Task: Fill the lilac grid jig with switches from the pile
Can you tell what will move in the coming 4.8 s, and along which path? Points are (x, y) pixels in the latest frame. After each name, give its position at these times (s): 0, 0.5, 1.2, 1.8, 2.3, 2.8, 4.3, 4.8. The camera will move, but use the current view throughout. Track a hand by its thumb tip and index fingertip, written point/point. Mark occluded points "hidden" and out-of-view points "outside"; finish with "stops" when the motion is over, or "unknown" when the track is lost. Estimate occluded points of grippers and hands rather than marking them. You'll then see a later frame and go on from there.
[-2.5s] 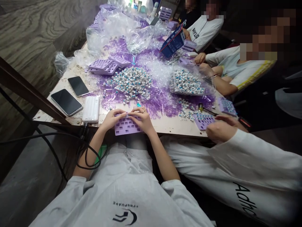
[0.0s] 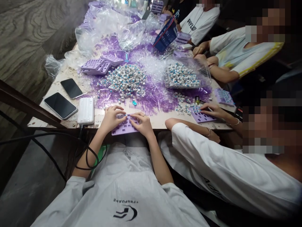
left hand: (126, 116)/(126, 115) (126, 115)/(129, 119) (125, 114)/(126, 116) (95, 116)/(109, 119) unknown
right hand: (130, 120)/(129, 116) (131, 119)/(130, 116) (130, 118)/(129, 114) (126, 115)/(126, 112) (125, 115)/(123, 113) (125, 115)/(124, 114) (126, 118)/(123, 116) (127, 114)/(126, 113)

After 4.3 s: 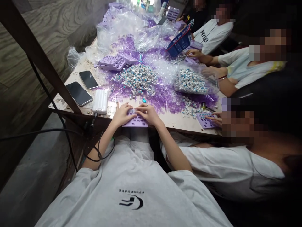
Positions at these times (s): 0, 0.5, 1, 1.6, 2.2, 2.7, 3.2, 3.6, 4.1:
left hand: (136, 116)/(135, 110) (136, 113)/(135, 110) (137, 113)/(137, 107) (135, 114)/(137, 108) (135, 113)/(137, 109) (138, 112)/(139, 107) (138, 112)/(140, 105) (137, 113)/(139, 107) (137, 114)/(140, 110)
right hand: (136, 112)/(133, 110) (138, 108)/(137, 108) (137, 110)/(136, 108) (137, 110)/(135, 109) (137, 110)/(136, 108) (141, 107)/(139, 105) (141, 107)/(139, 105) (139, 110)/(137, 108) (138, 111)/(137, 109)

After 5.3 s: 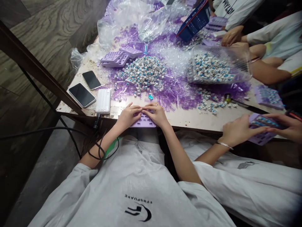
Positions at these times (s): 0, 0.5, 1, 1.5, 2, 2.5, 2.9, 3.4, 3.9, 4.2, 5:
lilac grid jig: (143, 119) (142, 119) (143, 119) (142, 118) (141, 116) (141, 116) (141, 116) (141, 115) (140, 115) stops
left hand: (141, 113)/(144, 111) (140, 114)/(145, 110) (140, 116)/(145, 108) (140, 114)/(144, 107) (140, 108)/(142, 104) (140, 108)/(142, 106) (140, 108)/(142, 106) (140, 108)/(142, 106) (139, 108)/(141, 105) (139, 107)/(141, 104) (141, 106)/(142, 103)
right hand: (142, 110)/(141, 109) (147, 105)/(145, 101) (133, 96)/(130, 95) (137, 92)/(136, 90) (146, 109)/(147, 108) (146, 108)/(144, 107) (145, 108)/(143, 108) (152, 96)/(149, 93) (159, 87)/(155, 88) (153, 105)/(151, 103) (184, 87)/(181, 80)

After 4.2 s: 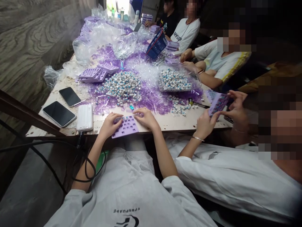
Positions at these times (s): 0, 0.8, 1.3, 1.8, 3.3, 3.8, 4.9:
right hand: (135, 116)/(133, 114) (157, 98)/(154, 93) (168, 101)/(165, 100) (166, 102)/(165, 101) (131, 123)/(128, 119) (130, 126)/(127, 125) (127, 120)/(126, 118)

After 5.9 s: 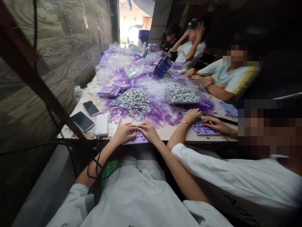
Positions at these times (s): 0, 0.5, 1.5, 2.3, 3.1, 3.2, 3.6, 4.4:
left hand: (136, 134)/(139, 130) (135, 131)/(139, 129) (137, 128)/(137, 126) (137, 128)/(136, 128) (138, 130)/(137, 124) (138, 130)/(137, 124) (139, 133)/(139, 128) (132, 128)/(133, 126)
right hand: (137, 128)/(135, 127) (137, 128)/(136, 126) (139, 125)/(137, 125) (137, 126)/(136, 124) (137, 126)/(138, 121) (137, 126)/(138, 118) (136, 132)/(136, 127) (139, 122)/(136, 120)

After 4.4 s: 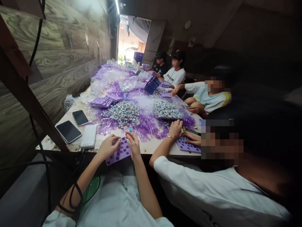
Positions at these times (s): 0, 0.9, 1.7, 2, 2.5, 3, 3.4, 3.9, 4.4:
right hand: (128, 136)/(126, 133) (129, 121)/(131, 118) (123, 143)/(122, 141) (123, 143)/(123, 142) (124, 143)/(121, 143) (123, 143)/(121, 143) (124, 143)/(120, 144) (132, 139)/(135, 132) (143, 133)/(142, 129)

